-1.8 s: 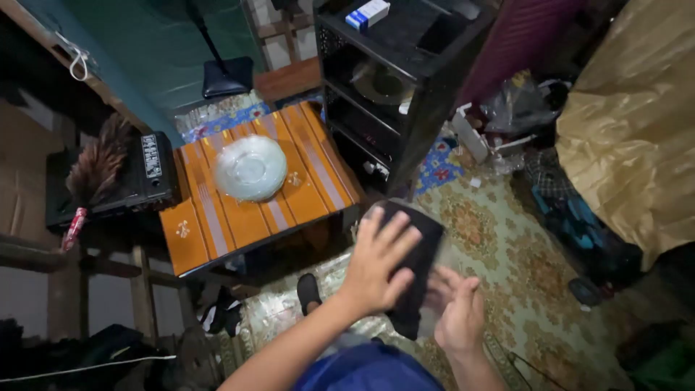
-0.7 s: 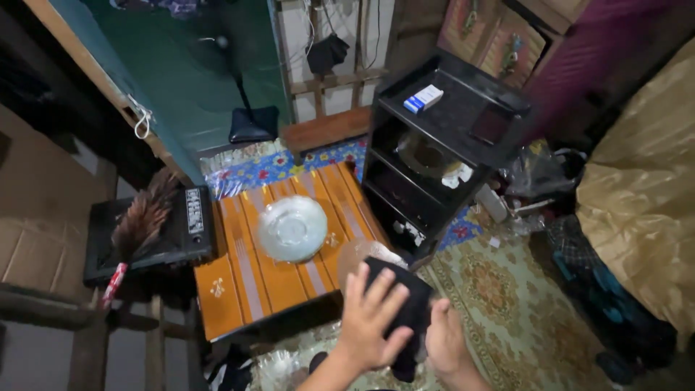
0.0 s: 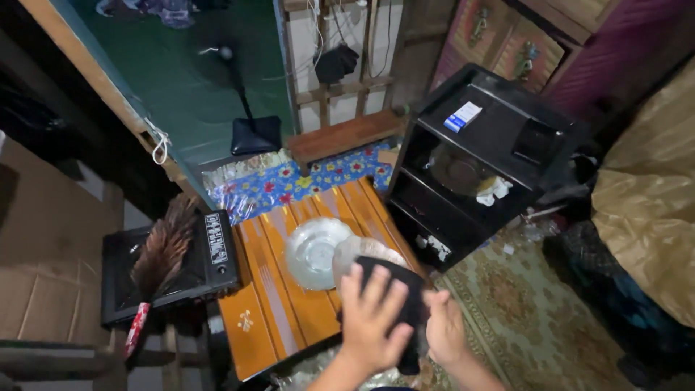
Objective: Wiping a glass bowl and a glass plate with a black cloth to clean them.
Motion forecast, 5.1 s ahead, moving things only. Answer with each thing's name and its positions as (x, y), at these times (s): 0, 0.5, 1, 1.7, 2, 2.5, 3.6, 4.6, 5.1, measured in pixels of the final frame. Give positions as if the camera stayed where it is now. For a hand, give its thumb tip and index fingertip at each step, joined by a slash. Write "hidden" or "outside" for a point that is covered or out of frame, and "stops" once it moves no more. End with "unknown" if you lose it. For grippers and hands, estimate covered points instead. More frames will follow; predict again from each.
black cloth: (391, 304) (398, 289) (429, 243) (412, 244) (381, 263) (356, 276) (433, 291) (392, 301) (415, 291)
clear glass plate: (380, 288) (381, 269) (406, 244) (404, 249) (398, 281) (386, 290) (408, 277) (374, 288) (390, 269)
left hand: (398, 315)/(385, 275) (415, 311)/(418, 276) (441, 260)/(446, 224) (414, 244)/(404, 209) (393, 268)/(388, 231) (359, 271)/(350, 235) (450, 314)/(459, 279) (399, 306)/(399, 267) (432, 306)/(430, 269)
right hand: (445, 293)/(406, 289) (453, 276)/(410, 265) (466, 239)/(431, 234) (457, 238)/(425, 243) (442, 272)/(409, 275) (437, 288)/(402, 288) (482, 279)/(447, 266) (445, 269)/(408, 264) (473, 263)/(430, 251)

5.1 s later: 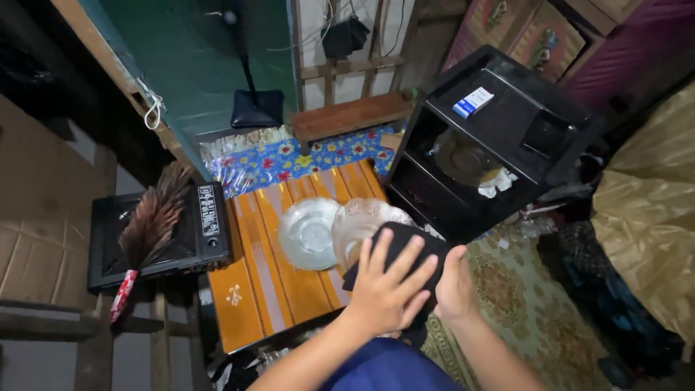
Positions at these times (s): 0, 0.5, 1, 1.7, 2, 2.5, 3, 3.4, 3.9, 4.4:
black cloth: (404, 272) (394, 269) (366, 281) (383, 246) (391, 259) (392, 256) (381, 244) (390, 257) stops
clear glass plate: (382, 250) (370, 248) (377, 244) (379, 250) (369, 242) (378, 253) (387, 257) (377, 251) (378, 259) (384, 262)
left hand: (420, 287)/(422, 250) (412, 288)/(423, 256) (366, 289)/(356, 252) (392, 257)/(398, 221) (410, 282)/(416, 246) (404, 273)/(417, 242) (389, 252)/(393, 215) (401, 273)/(409, 241) (398, 274)/(406, 243) (401, 268)/(407, 239)
right hand: (465, 249)/(423, 235) (456, 264)/(412, 239) (438, 247)/(410, 243) (448, 242)/(408, 240) (447, 242)/(405, 231) (450, 247)/(403, 244) (435, 249)/(398, 247) (438, 248)/(401, 248) (427, 264)/(419, 278) (437, 263)/(406, 262)

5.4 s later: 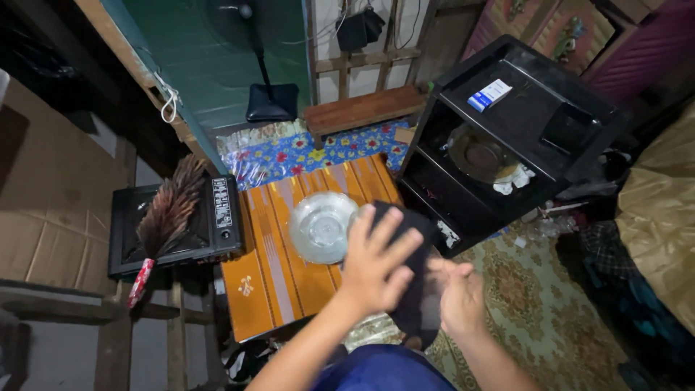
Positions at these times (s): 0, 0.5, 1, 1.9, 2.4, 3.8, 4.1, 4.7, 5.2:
black cloth: (400, 261) (406, 274) (401, 271) (364, 252) (361, 242) (387, 266) (367, 263) (392, 274) (392, 269)
clear glass plate: (400, 272) (391, 249) (384, 247) (390, 253) (395, 255) (384, 260) (393, 263) (377, 248) (377, 246)
left hand: (415, 276)/(421, 241) (424, 290)/(431, 260) (420, 286)/(424, 255) (366, 248)/(356, 212) (359, 234)/(355, 202) (401, 287)/(404, 252) (372, 261)/(359, 222) (411, 290)/(412, 258) (411, 290)/(415, 258)
right hand: (466, 266)/(427, 263) (465, 255)/(426, 249) (459, 249)/(418, 244) (461, 255)/(414, 251) (460, 258)/(412, 254) (442, 261)/(418, 260) (449, 264)/(415, 260) (445, 254)/(411, 255) (445, 252)/(412, 252)

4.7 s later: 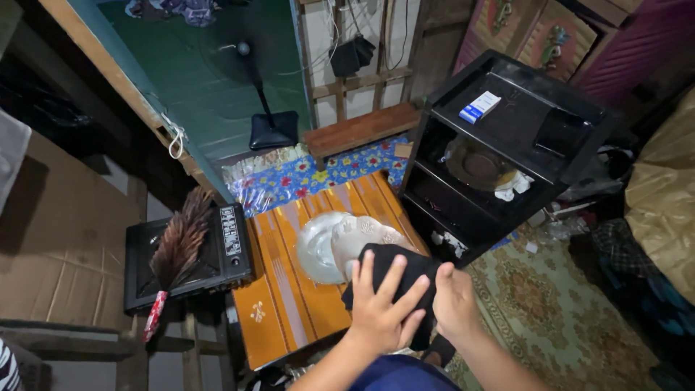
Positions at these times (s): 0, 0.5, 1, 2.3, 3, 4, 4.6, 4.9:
black cloth: (395, 288) (395, 283) (396, 285) (354, 295) (491, 374) outside outside outside
clear glass plate: (380, 264) (381, 261) (383, 263) (385, 311) (465, 341) outside outside outside
left hand: (416, 303)/(414, 271) (416, 302)/(417, 271) (417, 307)/(420, 277) (357, 287)/(356, 255) outside/(507, 354) outside outside outside
right hand: (447, 265)/(414, 268) (447, 263)/(415, 266) (449, 264)/(416, 264) (437, 302)/(401, 305) (497, 356)/(491, 335) outside outside outside/(603, 385)

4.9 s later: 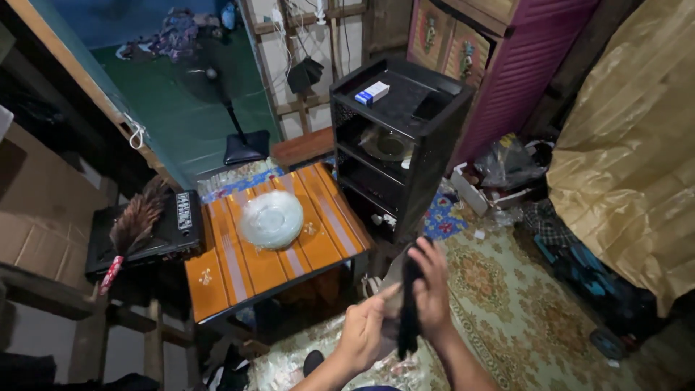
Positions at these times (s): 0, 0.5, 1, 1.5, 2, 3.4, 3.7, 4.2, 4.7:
black cloth: (410, 299) (424, 310) (429, 315) (412, 305) (399, 289) (436, 297) (407, 298) (402, 308) (417, 319)
clear glass plate: (397, 299) (411, 310) (418, 318) (402, 305) (396, 279) (421, 294) (400, 288) (396, 281) (409, 303)
left hand: (381, 299)/(395, 289) (403, 314)/(412, 324) (411, 322)/(420, 332) (395, 310)/(406, 317) (379, 289)/(385, 301) (402, 311)/(416, 302) (384, 302)/(392, 312) (368, 302)/(381, 283) (392, 319)/(403, 308)
right hand: (417, 280)/(415, 250) (425, 313)/(423, 279) (432, 321)/(428, 289) (408, 326)/(406, 292) (384, 323)/(390, 284) (449, 293)/(448, 261) (388, 330)/(396, 292) (380, 345)/(400, 300) (416, 343)/(433, 295)

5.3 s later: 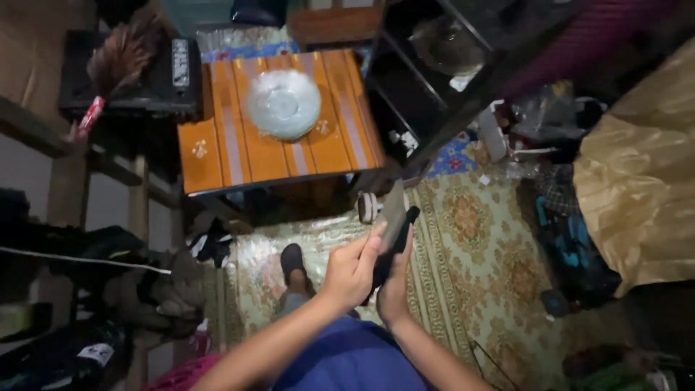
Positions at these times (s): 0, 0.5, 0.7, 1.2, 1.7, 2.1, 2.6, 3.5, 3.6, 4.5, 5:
black cloth: (395, 248) (368, 203) (332, 184) (310, 124) (256, 61) (314, 52) (371, 21) (343, 36) (345, 21) (327, 53) (354, 44)
clear glass plate: (388, 228) (336, 183) (307, 169) (247, 113) (268, 47) (296, 51) (352, 28) (361, 46) (338, 49) (336, 32) (371, 18)
left hand: (377, 241)/(384, 227) (338, 213)/(342, 194) (325, 201)/(312, 171) (201, 123)/(165, 94) (224, 65)/(236, 46) (264, 50)/(272, 36) (327, 36)/(323, 19) (329, 48)/(322, 30) (308, 53)/(303, 36) (304, 43)/(304, 25) (338, 26)/(332, 5)
right hand: (402, 252)/(405, 223) (382, 189)/(361, 185) (371, 164)/(330, 168) (305, 114)/(300, 108) (244, 102)/(243, 46) (299, 80)/(304, 37) (359, 56)/(365, 1) (334, 84)/(328, 32) (323, 72)/(329, 13) (314, 89)/(320, 46) (340, 79)/(347, 33)

